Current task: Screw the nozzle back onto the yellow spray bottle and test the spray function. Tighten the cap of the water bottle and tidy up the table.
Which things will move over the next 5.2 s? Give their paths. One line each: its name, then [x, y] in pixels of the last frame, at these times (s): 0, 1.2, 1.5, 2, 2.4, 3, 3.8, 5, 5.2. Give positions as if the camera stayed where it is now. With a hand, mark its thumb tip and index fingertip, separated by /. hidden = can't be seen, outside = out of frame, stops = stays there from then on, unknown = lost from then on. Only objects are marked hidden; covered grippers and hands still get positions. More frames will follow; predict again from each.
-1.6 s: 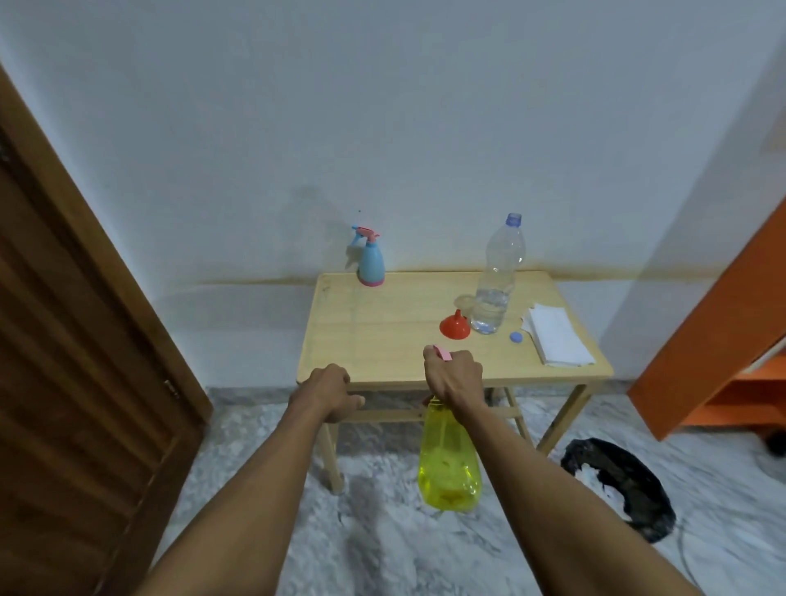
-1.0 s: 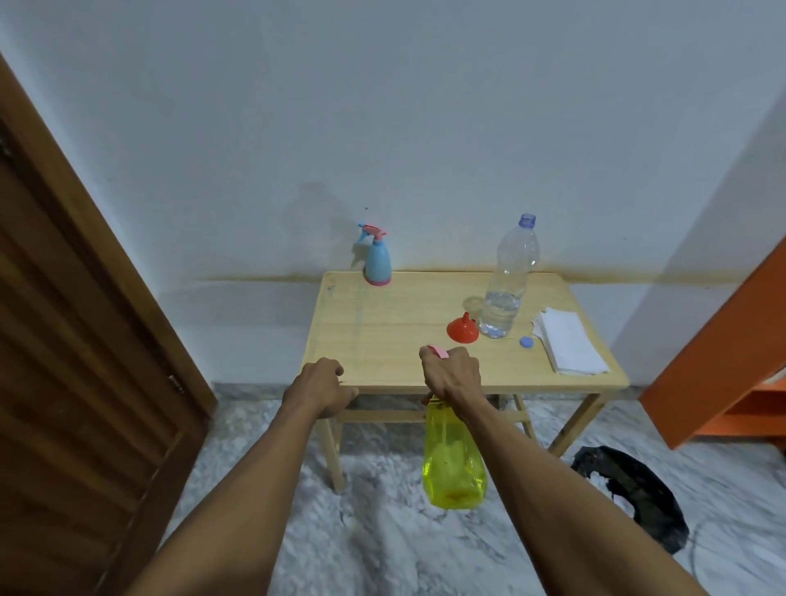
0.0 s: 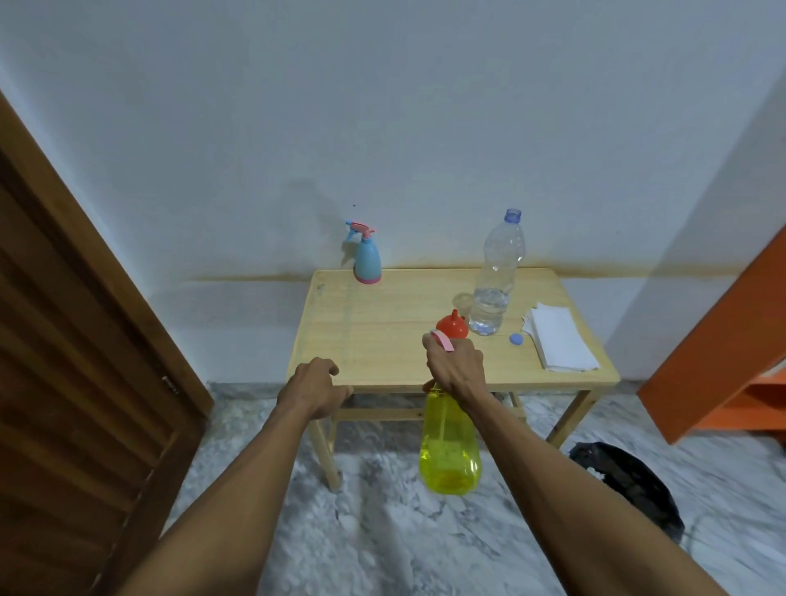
yellow spray bottle: [448, 430] [439, 276] [415, 244] [410, 236] [410, 244] [410, 248] [420, 249] stops
blue bottle cap: [516, 338] hidden hidden hidden hidden hidden [514, 340] [506, 205] [499, 222]
left hand: [353, 387]/[333, 370] [447, 302]/[425, 275] [427, 265]/[407, 243] [419, 256]/[407, 242] [419, 259]/[404, 252] [421, 266]/[404, 255] [494, 270]/[469, 250] [521, 247]/[493, 226] [523, 247]/[493, 227]
right hand: [430, 337]/[431, 364] [426, 246]/[434, 239] [413, 222]/[425, 220] [408, 223]/[417, 219] [411, 233]/[419, 229] [418, 241]/[427, 232] [529, 318]/[524, 314] [531, 191]/[520, 181] [523, 207]/[508, 199]

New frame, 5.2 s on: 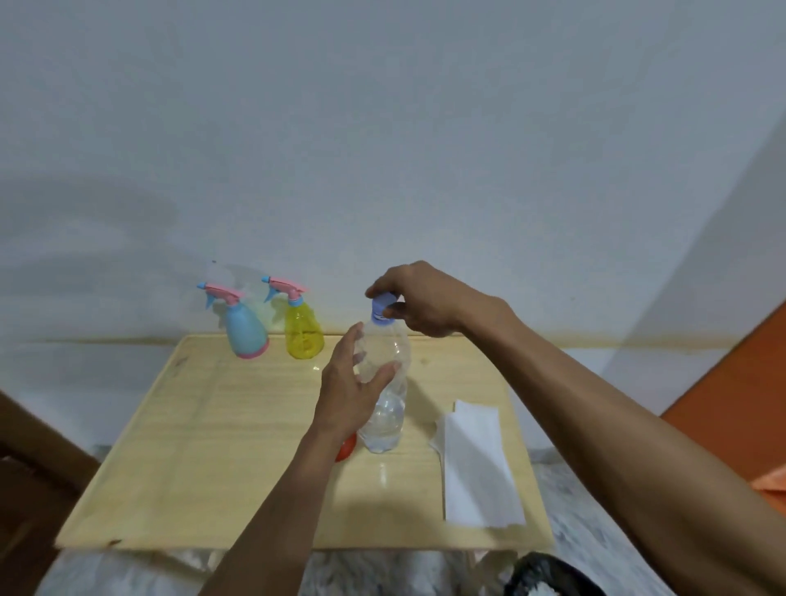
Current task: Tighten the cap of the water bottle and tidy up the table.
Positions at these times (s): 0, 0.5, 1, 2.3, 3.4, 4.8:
clear plastic water bottle: [383, 379] [381, 380] [379, 381] [380, 372] [383, 364] [431, 279]
blue bottle cap: [383, 305] [379, 312] [373, 314] [382, 313] [397, 298] [442, 236]
red funnel: [346, 447] [346, 447] [346, 447] [346, 447] [329, 411] [379, 354]
left hand: [394, 363]/[359, 324] [393, 366]/[355, 327] [391, 366]/[355, 329] [343, 407]/[316, 362] [319, 396]/[316, 389] [380, 337]/[375, 332]
right hand: [389, 305]/[370, 290] [379, 311]/[365, 302] [368, 318]/[378, 315] [356, 366]/[399, 302] [373, 341]/[401, 289] [421, 269]/[445, 229]

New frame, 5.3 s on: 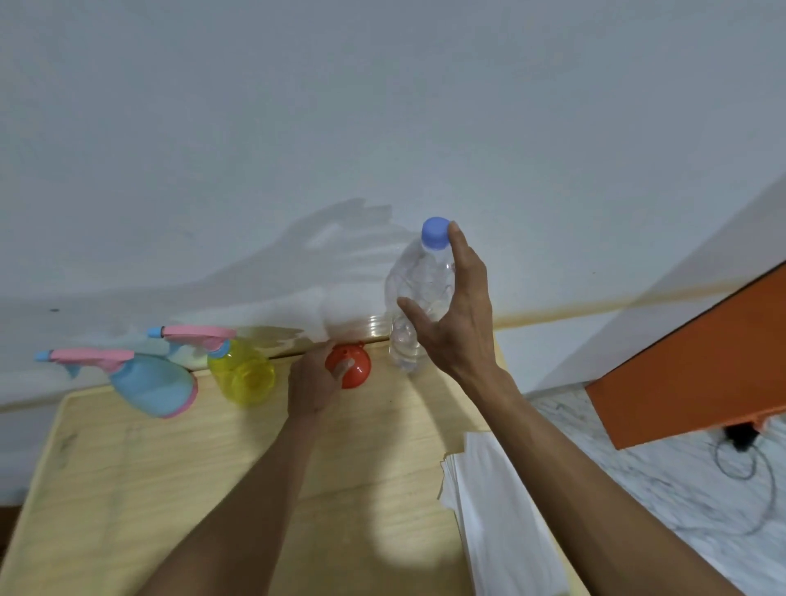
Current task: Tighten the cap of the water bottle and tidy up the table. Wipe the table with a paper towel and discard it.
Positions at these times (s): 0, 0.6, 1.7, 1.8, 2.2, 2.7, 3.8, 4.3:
white paper towel sheet: [504, 516] [504, 516] [491, 509] [492, 510] [494, 509] [484, 491] [471, 480] [468, 476]
left hand: [351, 360]/[341, 347] [407, 438]/[396, 406] [478, 461]/[480, 441] [475, 461]/[480, 444] [478, 451]/[488, 435] [481, 447]/[485, 426] [462, 447]/[463, 436] [455, 448]/[456, 436]
right hand: [407, 299]/[455, 228] [513, 443]/[540, 404] [516, 534]/[528, 528] [525, 535]/[530, 526] [534, 532]/[541, 521] [501, 485]/[518, 472] [473, 501]/[477, 497] [474, 489]/[479, 482]

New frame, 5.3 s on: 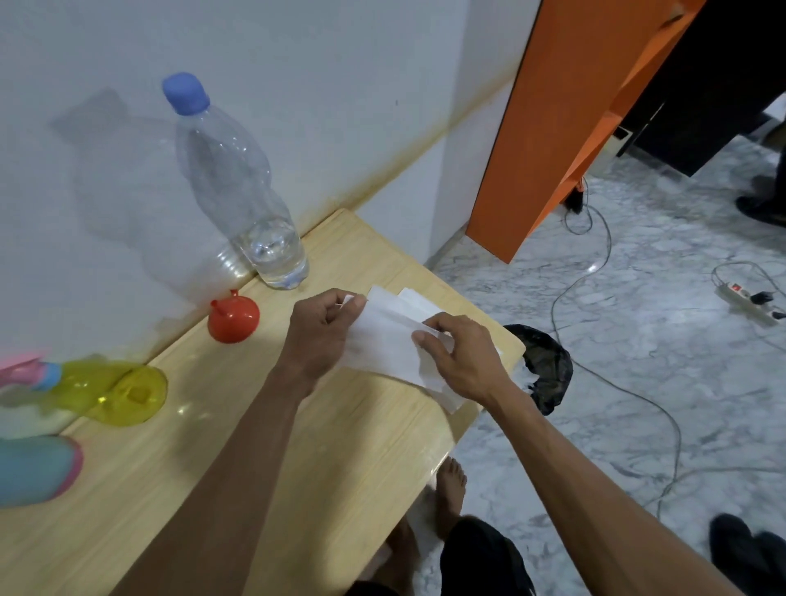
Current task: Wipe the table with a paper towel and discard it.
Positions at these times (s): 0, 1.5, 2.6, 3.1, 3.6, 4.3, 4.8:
white paper towel sheet: [387, 344] [275, 384] [244, 412] [150, 508] outside outside [256, 495]
left hand: [360, 298]/[367, 309] [262, 375]/[258, 356] [225, 411]/[224, 374] [131, 514]/[118, 478] outside outside [260, 517]/[231, 517]
right hand: [419, 329]/[422, 337] [298, 386]/[297, 361] [258, 422]/[265, 381] [165, 517]/[163, 466] [106, 589]/[65, 563] [181, 571]/[131, 581] [271, 482]/[230, 478]

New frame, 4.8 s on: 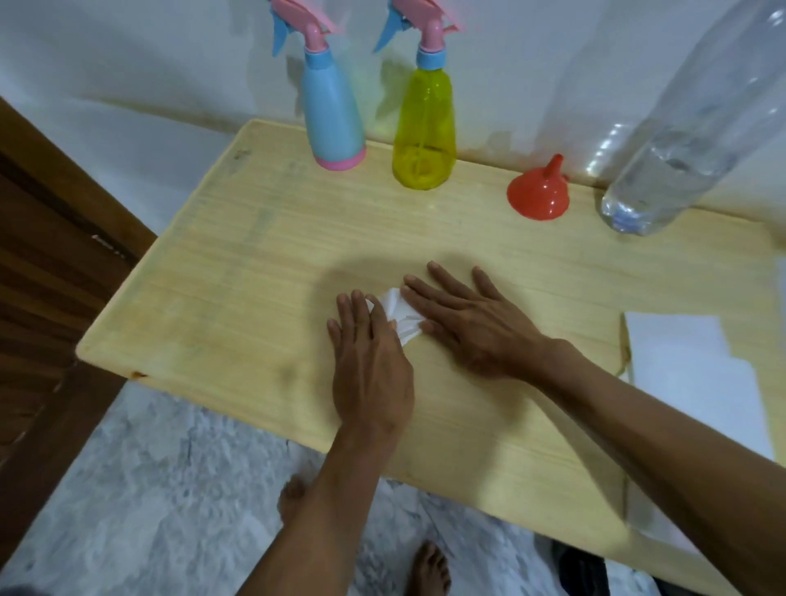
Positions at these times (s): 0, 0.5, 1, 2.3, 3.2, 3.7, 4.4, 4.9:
white paper towel sheet: [400, 316] [503, 350] [382, 344] [334, 408] [577, 589] hidden hidden outside
left hand: [384, 331]/[369, 305] [483, 364]/[484, 333] [363, 338]/[377, 307] [313, 428]/[307, 385] outside/[536, 534] unknown
right hand: [427, 319]/[404, 282] [526, 378]/[526, 331] [387, 380]/[417, 335] [362, 419]/[346, 364] outside/[594, 535] unknown

